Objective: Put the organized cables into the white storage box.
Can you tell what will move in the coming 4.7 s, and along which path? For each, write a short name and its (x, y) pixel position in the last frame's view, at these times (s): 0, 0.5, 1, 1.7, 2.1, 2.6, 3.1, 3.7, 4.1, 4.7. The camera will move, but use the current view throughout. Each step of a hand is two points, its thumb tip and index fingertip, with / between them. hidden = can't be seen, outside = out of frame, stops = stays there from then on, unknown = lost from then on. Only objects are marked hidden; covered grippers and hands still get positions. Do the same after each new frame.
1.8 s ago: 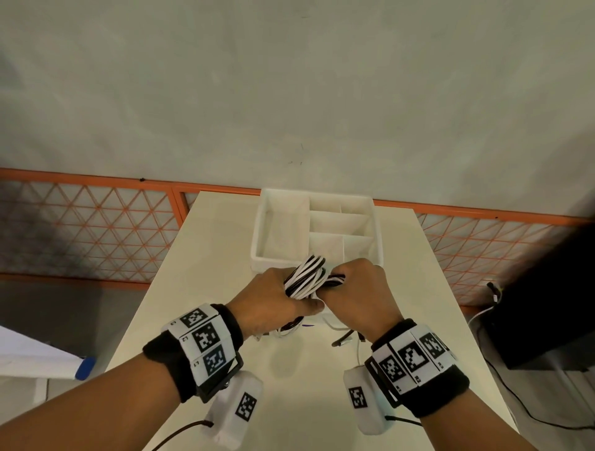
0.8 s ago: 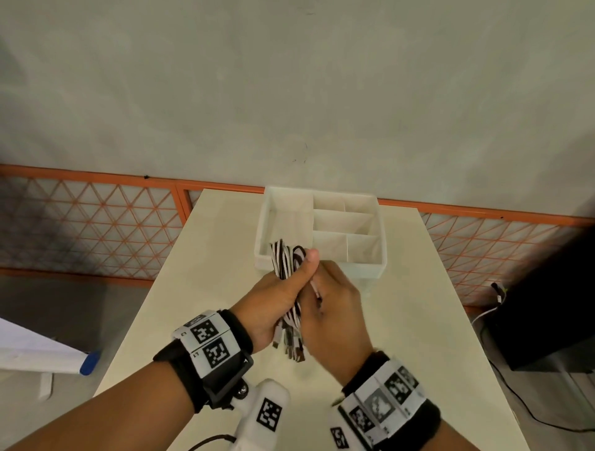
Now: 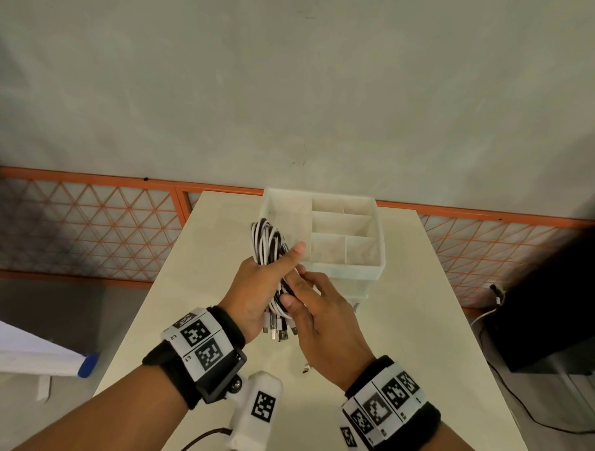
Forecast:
bundle of black and white cables: (273, 276) (244, 251) (255, 253) (265, 256) (254, 259) (281, 293) (286, 290) (289, 294) (287, 294) (284, 296)
left hand: (302, 245)/(306, 271) (268, 231)/(270, 235) (279, 239)/(281, 245) (288, 251)/(293, 248) (281, 260)/(281, 253) (310, 292)/(307, 284) (313, 260)/(318, 277) (314, 264)/(324, 281) (312, 265)/(322, 278) (307, 266)/(321, 278)
right hand: (289, 296)/(280, 262) (310, 301)/(302, 304) (290, 315)/(290, 301) (291, 303)/(294, 304) (308, 310)/(299, 325) (326, 265)/(314, 270) (315, 252)/(299, 246) (310, 265)/(306, 252) (306, 267)/(303, 251) (317, 262)/(320, 247)

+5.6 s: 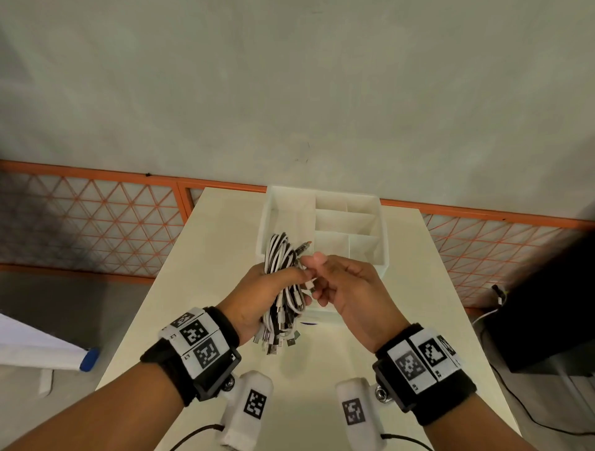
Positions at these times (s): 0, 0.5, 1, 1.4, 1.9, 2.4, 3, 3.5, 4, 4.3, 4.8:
bundle of black and white cables: (283, 292) (292, 297) (279, 288) (290, 278) (292, 285) (291, 321) (340, 325) (345, 324) (315, 311) (306, 318) (296, 324)
clear plastic drawer: (322, 313) (322, 313) (322, 313) hidden hidden hidden (312, 311) (312, 318) (301, 318) (300, 331) (299, 330)
left hand: (313, 271)/(315, 275) (320, 287)/(325, 282) (300, 278)/(306, 268) (311, 286)/(318, 272) (302, 304)/(306, 279) (297, 323)/(295, 307) (297, 316)/(303, 313) (323, 344)/(320, 345) (274, 349)/(288, 336) (268, 350)/(283, 350) (298, 331)/(306, 315)
right hand: (312, 267)/(301, 264) (306, 292)/(310, 275) (302, 277)/(311, 247) (280, 321)/(293, 239) (274, 324)/(294, 263) (294, 353)/(294, 302) (350, 353)/(344, 309) (348, 355)/(348, 305) (327, 342)/(318, 291) (322, 345)/(307, 297) (300, 351)/(289, 303)

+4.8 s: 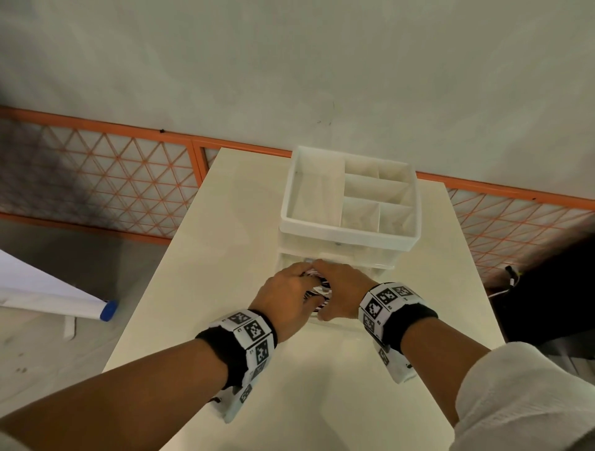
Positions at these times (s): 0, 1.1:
bundle of black and white cables: (317, 290) (335, 281)
left hand: (320, 297)/(328, 282) (327, 297)/(316, 274)
right hand: (320, 317)/(309, 270) (338, 318)/(333, 297)

